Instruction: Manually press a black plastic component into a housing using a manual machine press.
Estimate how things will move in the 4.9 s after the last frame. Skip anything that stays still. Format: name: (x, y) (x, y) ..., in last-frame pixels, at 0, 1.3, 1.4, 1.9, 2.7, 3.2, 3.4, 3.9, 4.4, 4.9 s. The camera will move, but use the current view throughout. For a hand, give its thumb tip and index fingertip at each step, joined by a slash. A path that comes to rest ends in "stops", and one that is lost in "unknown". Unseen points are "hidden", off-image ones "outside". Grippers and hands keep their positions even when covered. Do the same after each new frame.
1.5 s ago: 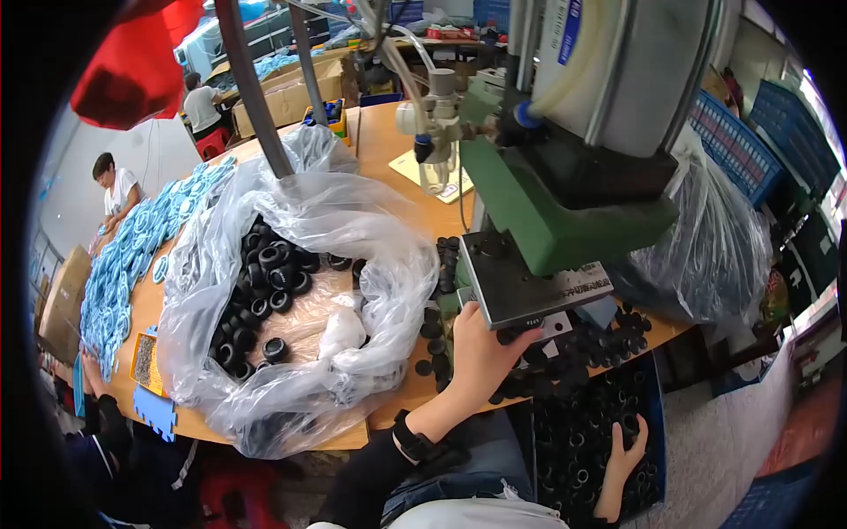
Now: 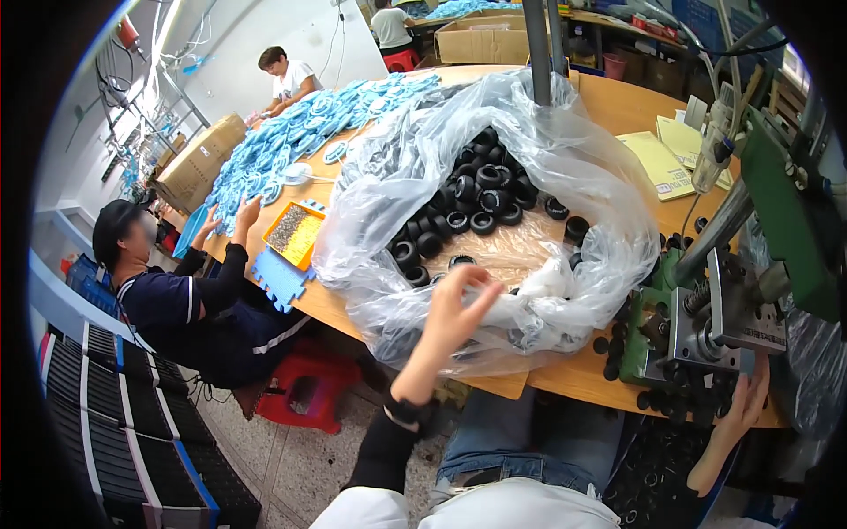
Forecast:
black rubber ring: (708, 345) (721, 468) (718, 474) (673, 488) hidden hidden hidden hidden hidden hidden
black rubber ring: hidden (667, 334) (671, 337) (681, 341) (696, 347) (711, 345) (711, 345) (711, 345) (716, 419) (712, 472)
black rubber ring: hidden hidden hidden hidden hidden hidden hidden hidden (488, 258) (677, 342)
left hand: (491, 289)/(484, 278) (668, 318)/(670, 312) (670, 317)/(671, 313) (700, 320)/(689, 314) (718, 350)/(712, 329) (710, 381)/(715, 327) (615, 370)/(615, 335) (429, 241)/(424, 233) (483, 248)/(486, 234) (690, 361)/(691, 319)
right hand: (747, 375)/(763, 352) (718, 465)/(732, 460) (715, 470)/(728, 466) (675, 478)/(681, 483) (724, 419)/(742, 413) (729, 368)/(738, 364) (725, 362)/(732, 361) (727, 358)/(745, 339) (705, 334)/(731, 328) (696, 463)/(715, 461)

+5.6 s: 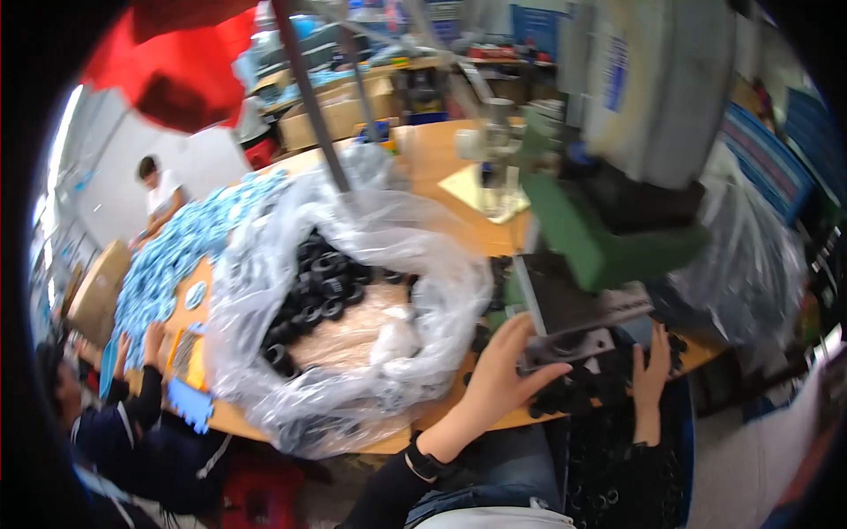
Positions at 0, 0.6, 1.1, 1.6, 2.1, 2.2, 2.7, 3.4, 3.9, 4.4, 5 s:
black rubber ring: (562, 343) (562, 343) (593, 354) (622, 364) (650, 440) (648, 439) (637, 432) hidden hidden hidden hidden
black rubber ring: hidden hidden (349, 324) (537, 345) (569, 349) (567, 350) (569, 335) hidden hidden hidden (620, 347)
left hand: (562, 366)/(546, 325) (322, 328)/(306, 315) (365, 337)/(342, 302) (560, 354)/(544, 316) (589, 356)/(582, 326) (592, 351)/(583, 329) (593, 328)/(579, 317) (482, 370)/(462, 339) (380, 374)/(367, 360) (368, 305)/(353, 301) (423, 328)/(401, 302)
right hand: (640, 348)/(655, 327) (632, 342)/(639, 327) (593, 317)/(605, 302) (607, 370)/(631, 347) (639, 438)/(658, 430) (640, 436)/(659, 428) (626, 429)/(645, 424) (615, 302)/(623, 291) (644, 339)/(653, 320) (581, 321)/(585, 316) (613, 348)/(634, 328)

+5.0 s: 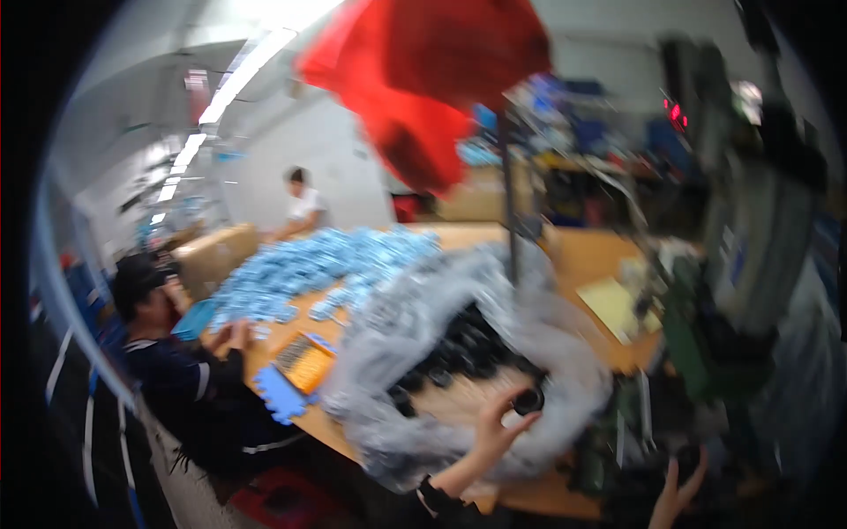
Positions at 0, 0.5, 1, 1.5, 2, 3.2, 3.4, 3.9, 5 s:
black rubber ring: (686, 462) outside hidden hidden hidden hidden hidden hidden hidden
black rubber ring: (527, 402) (642, 457) (654, 451) (654, 451) hidden (695, 514) outside outside hidden
black rubber ring: hidden hidden hidden hidden hidden (563, 435) (586, 455) (594, 465) (660, 455)
black rubber ring: hidden hidden hidden hidden hidden (572, 414) (504, 396) stops
left hand: (538, 415)/(526, 390) (663, 456)/(660, 439) (648, 483)/(651, 429) (483, 440)/(481, 428) (470, 430)/(467, 420) (588, 441)/(583, 422) (622, 456)/(618, 437) (639, 460)/(632, 425) (530, 465)/(526, 450)
right hand: (681, 461)/(701, 447) outside (700, 476)/(720, 464) (700, 459)/(710, 452) (693, 464)/(705, 450) (686, 510)/(708, 499) outside outside (705, 448)/(705, 452)

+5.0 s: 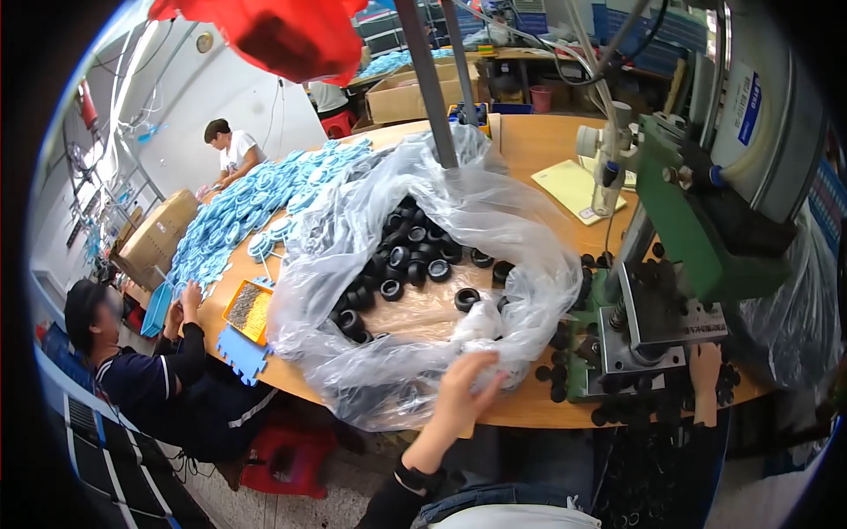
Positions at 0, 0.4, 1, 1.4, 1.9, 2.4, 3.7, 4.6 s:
black rubber ring: (647, 350) (650, 351) (655, 352) (682, 397) hidden hidden hidden hidden
black rubber ring: hidden hidden (533, 321) (615, 352) (621, 350) (636, 340) (636, 340) (629, 330)
left hand: (504, 376)/(497, 359) (436, 278)/(448, 265) (536, 349)/(531, 299) (636, 361)/(636, 330) (655, 351)/(647, 332) (547, 383)/(557, 351) (497, 406)/(494, 397) (489, 405)/(493, 401)
right hand: (695, 344)/(695, 349) (678, 377)/(695, 349) (644, 337)/(660, 327) (673, 402)/(696, 387) (667, 471)/(692, 474) (704, 398)/(717, 384) (683, 357)/(698, 343) (614, 339)/(643, 322)

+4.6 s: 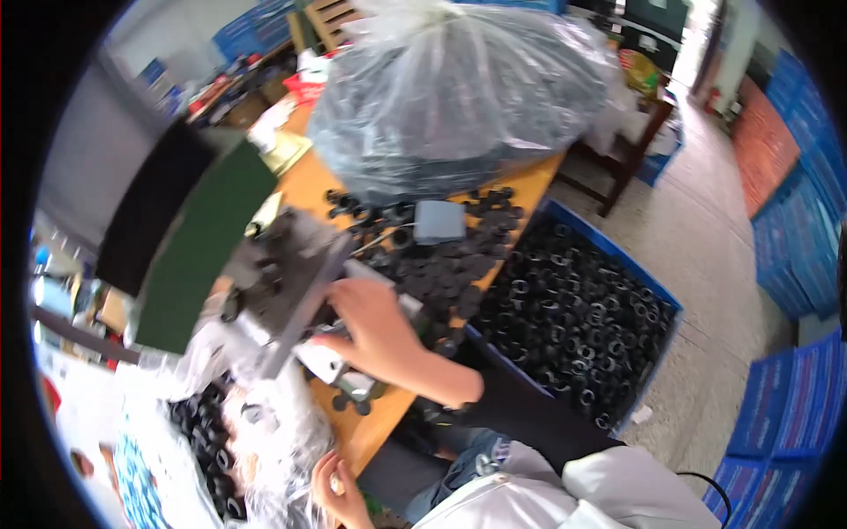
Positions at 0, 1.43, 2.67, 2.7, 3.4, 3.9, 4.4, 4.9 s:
black rubber ring: (331, 315) (576, 253) hidden hidden hidden hidden hidden hidden
left hand: (340, 465)/(338, 459) (392, 452)/(390, 447) (390, 445)/(390, 438) (390, 445)/(390, 437) (394, 435)/(395, 427) (392, 437)/(394, 430) (391, 441)/(391, 436) (393, 432)/(393, 424)
right hand: (322, 342)/(328, 299) (566, 253)/(577, 246) (531, 337)/(533, 316) (534, 332)/(537, 313) (538, 368)/(540, 341) (560, 294)/(563, 285) (584, 315)/(602, 320) (584, 296)/(577, 305)

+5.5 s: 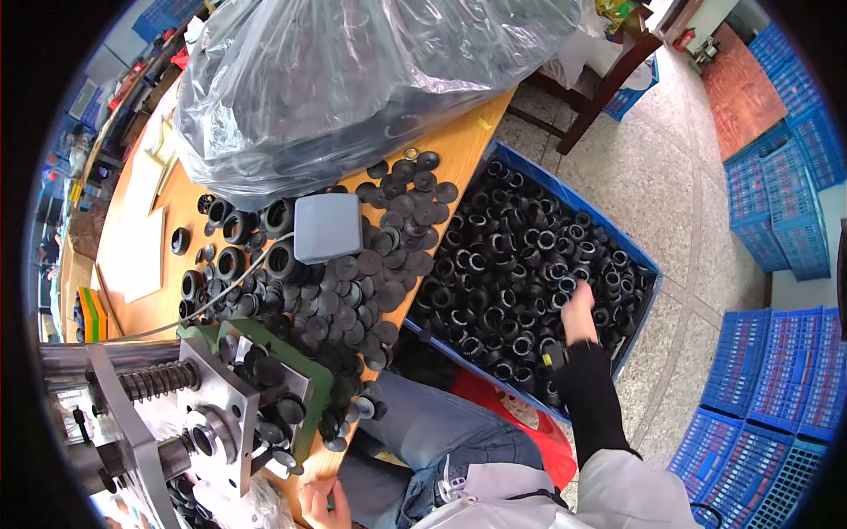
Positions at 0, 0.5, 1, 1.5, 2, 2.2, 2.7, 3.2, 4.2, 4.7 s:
black rubber ring: hidden hidden hidden hidden hidden (197, 497) (208, 457) (211, 510) (234, 446) (218, 454)
left hand: (332, 481)/(331, 478) (337, 482)/(334, 478) (336, 478)/(334, 474) (334, 487)/(330, 484) (351, 486)/(342, 482) (302, 524)/(291, 524) (217, 455)/(206, 445) (239, 500)/(192, 490) (245, 430)/(222, 422) (258, 475)/(208, 466)
right hand: (578, 276)/(570, 275) (537, 237)/(543, 230) (587, 254)/(589, 258) (507, 217)/(523, 215) (528, 218)/(530, 201) (510, 234)/(513, 215) (472, 298)/(469, 279) (246, 414)/(217, 386) (341, 235)/(320, 197) (333, 231)/(332, 203)

